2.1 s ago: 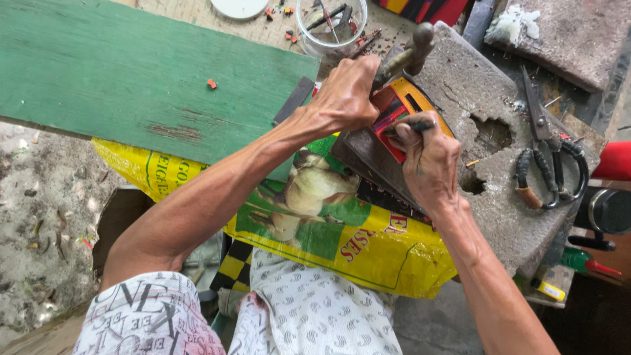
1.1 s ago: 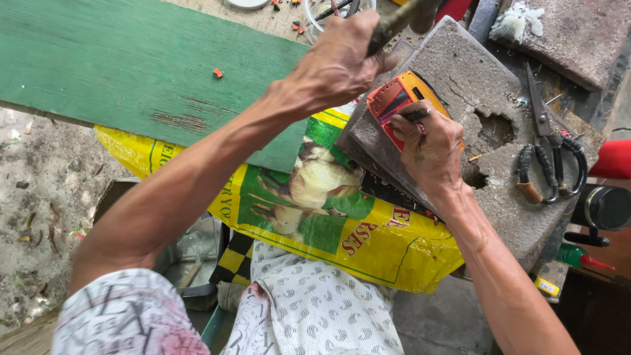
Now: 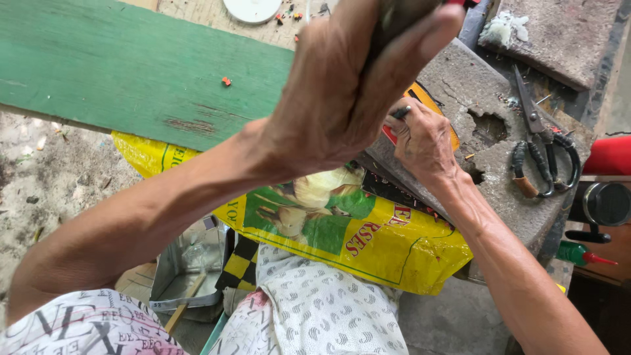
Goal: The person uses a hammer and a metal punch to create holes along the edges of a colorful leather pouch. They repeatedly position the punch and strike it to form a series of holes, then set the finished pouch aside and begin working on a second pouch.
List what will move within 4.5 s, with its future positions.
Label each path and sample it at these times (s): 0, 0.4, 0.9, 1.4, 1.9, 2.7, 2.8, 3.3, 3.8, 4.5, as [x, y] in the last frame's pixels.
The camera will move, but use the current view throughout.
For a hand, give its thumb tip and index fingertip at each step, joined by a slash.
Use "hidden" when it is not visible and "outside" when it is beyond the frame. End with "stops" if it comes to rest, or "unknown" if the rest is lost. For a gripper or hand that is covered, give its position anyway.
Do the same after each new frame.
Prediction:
ball-peen hammer with wooden handle: [399, 18] [362, 106] [362, 116] [368, 100] [362, 87] [415, 74] [390, 102] [380, 106] [364, 122] [376, 105]
dark metal hole punch: [399, 113] [424, 109] [430, 104] [420, 125] [415, 118] [407, 119] [404, 120] [420, 120] [435, 119] [421, 124]
left hand: [411, 54]/[404, 39] [348, 124]/[335, 116] [351, 123]/[341, 114] [364, 114]/[345, 102] [354, 107]/[333, 96] [401, 109]/[379, 93] [389, 117]/[367, 103] [381, 122]/[364, 106] [348, 129]/[338, 120] [362, 120]/[352, 105]
right hand: [391, 115]/[392, 114] [413, 103]/[413, 111] [432, 91]/[424, 102] [411, 120]/[411, 123] [405, 118]/[405, 120] [396, 124]/[400, 113] [395, 125]/[401, 119] [400, 125]/[399, 115] [431, 114]/[426, 121] [410, 124]/[413, 125]

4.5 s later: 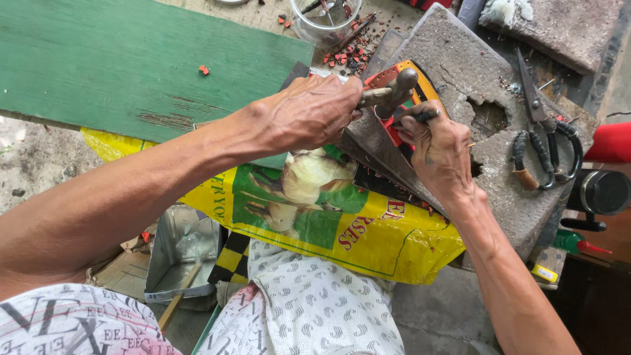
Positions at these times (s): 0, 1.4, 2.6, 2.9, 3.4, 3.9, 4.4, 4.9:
ball-peen hammer with wooden handle: [369, 98] [409, 9] [368, 107] [368, 107] [404, 100] [401, 85] [376, 100] [367, 107]
dark metal hole punch: [418, 117] [410, 113] [424, 118] [422, 120] [415, 122] [412, 118] [425, 117] [436, 131]
left hand: [354, 114]/[343, 97] [429, 70]/[417, 39] [344, 119]/[338, 110] [339, 121]/[336, 110] [386, 120]/[367, 105] [404, 111]/[377, 93] [357, 127]/[339, 118] [348, 123]/[338, 108]
right hand: [407, 117]/[409, 119] [403, 116]/[405, 116] [415, 118]/[417, 119] [411, 119]/[412, 119] [403, 124]/[408, 119] [400, 123]/[408, 121] [412, 121]/[418, 117] [425, 128]/[422, 129]

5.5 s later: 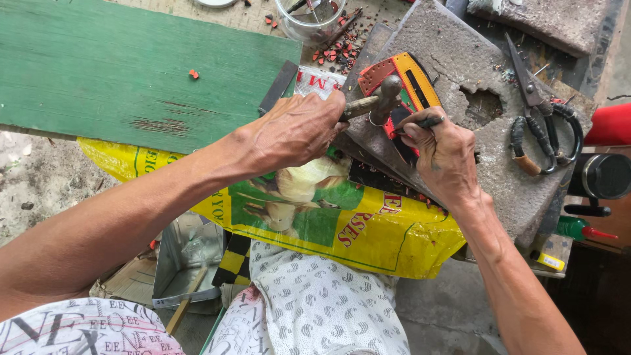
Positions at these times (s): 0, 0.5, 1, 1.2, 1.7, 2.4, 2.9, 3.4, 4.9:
ball-peen hammer with wooden handle: [355, 107] [357, 109] [420, 83] [416, 87] [440, 22] [193, 133] [208, 123] [208, 123] [198, 122]
dark metal hole punch: [420, 124] [422, 124] [416, 120] [416, 123] [417, 121] [423, 98] [421, 89] [452, 105] [410, 127]
colorful patchwork leather pouch: [402, 99] [402, 99] [402, 99] [402, 99] [402, 99] [402, 99] [401, 61] [391, 67] [389, 89]
left hand: [337, 127]/[326, 110] [339, 129]/[328, 112] [398, 121]/[372, 103] [395, 121]/[377, 101] [461, 75]/[431, 56] [294, 101]/[284, 74] [383, 102]/[376, 50] [389, 115]/[368, 42] [249, 108]/[231, 96]
right hand: [407, 122]/[409, 123] [408, 123]/[411, 125] [403, 124]/[407, 123] [404, 127]/[409, 124] [409, 127]/[409, 117] [409, 94]/[409, 100] [415, 86]/[412, 90] [457, 94]/[447, 101] [395, 126]/[404, 127]

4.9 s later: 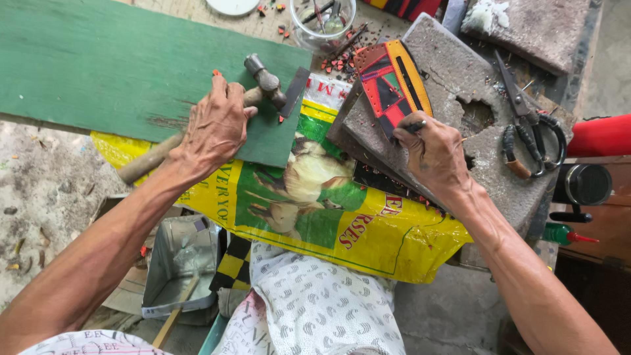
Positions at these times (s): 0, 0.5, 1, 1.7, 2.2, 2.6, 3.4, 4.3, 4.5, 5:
ball-peen hammer with wooden handle: [207, 120] [408, 93] [392, 116] [367, 91] [397, 82] [403, 80] [401, 75] [381, 97] [397, 72] [394, 90]
dark metal hole punch: [410, 128] [409, 125] [414, 123] [421, 120] [427, 124] [427, 120] [414, 114] [405, 114] stops
colorful patchwork leather pouch: [391, 89] [391, 89] [391, 89] [391, 89] [400, 86] [402, 84] [397, 81] stops
left hand: [257, 108]/[240, 97] [396, 125]/[370, 123] [390, 139]/[366, 127] [353, 116]/[338, 107] [373, 106]/[379, 86] [387, 100]/[389, 87] [387, 102]/[388, 86] [379, 117]/[356, 106] [388, 107]/[360, 95] [390, 108]/[367, 104]
right hand: [396, 127]/[404, 128] [396, 131]/[399, 127] [396, 132]/[402, 116] [411, 124]/[411, 127] [416, 122]/[418, 126] [416, 116]/[415, 117] [395, 112]/[404, 113] [391, 119]/[395, 113] [392, 118]/[395, 110] [394, 116]/[395, 106]

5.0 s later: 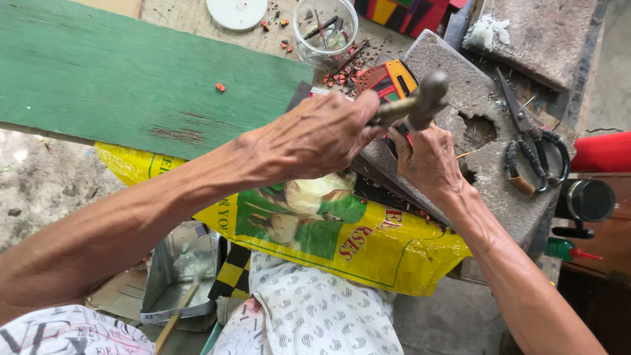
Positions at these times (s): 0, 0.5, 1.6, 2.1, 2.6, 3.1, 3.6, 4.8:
ball-peen hammer with wooden handle: [390, 111] [387, 111] [374, 120] [374, 122] [418, 90] [397, 123] [394, 125] [370, 120]
dark metal hole punch: [402, 129] hidden [423, 140] [421, 141] [414, 139] hidden hidden [416, 137]
left hand: [386, 128]/[365, 123] [382, 132]/[365, 113] [358, 126]/[356, 116] [351, 129]/[350, 119] [404, 121]/[379, 107] [393, 143]/[367, 130] [391, 145]/[370, 137] [354, 132]/[348, 121]
right hand: [392, 132]/[393, 122] [395, 131]/[403, 131] [414, 136]/[415, 139] [411, 137]/[414, 139] [401, 140]/[408, 138] [399, 143]/[408, 136] [401, 144]/[410, 138] [406, 135]/[410, 137]

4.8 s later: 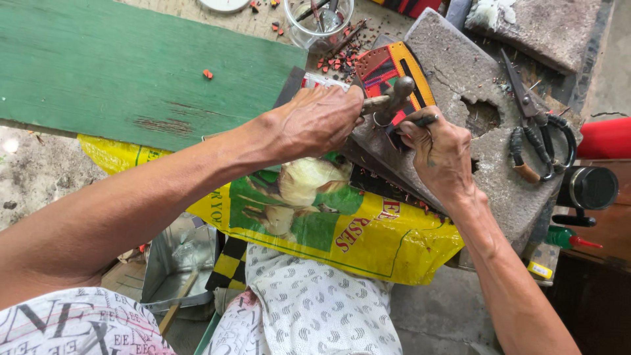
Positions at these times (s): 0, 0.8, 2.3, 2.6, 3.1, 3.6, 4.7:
ball-peen hammer with wooden handle: [369, 105] [417, 84] [200, 123] stops
dark metal hole punch: [416, 122] [413, 115] [443, 113] [447, 125] [457, 140] [435, 132] [414, 126]
colorful patchwork leather pouch: [393, 89] [393, 89] [393, 89] [416, 84] [392, 72] [399, 72] [389, 78]
left hand: [351, 117]/[345, 105] [399, 118]/[372, 102] [329, 109]/[322, 85] [404, 105]/[398, 64] [376, 112]/[379, 48] [379, 112]/[393, 42] [356, 107]/[363, 43]
right hand: [406, 120]/[411, 122] [402, 120]/[404, 110] [443, 106]/[434, 120] [444, 119]/[435, 127] [458, 133]/[451, 135] [426, 129]/[422, 128] [395, 124]/[406, 124]

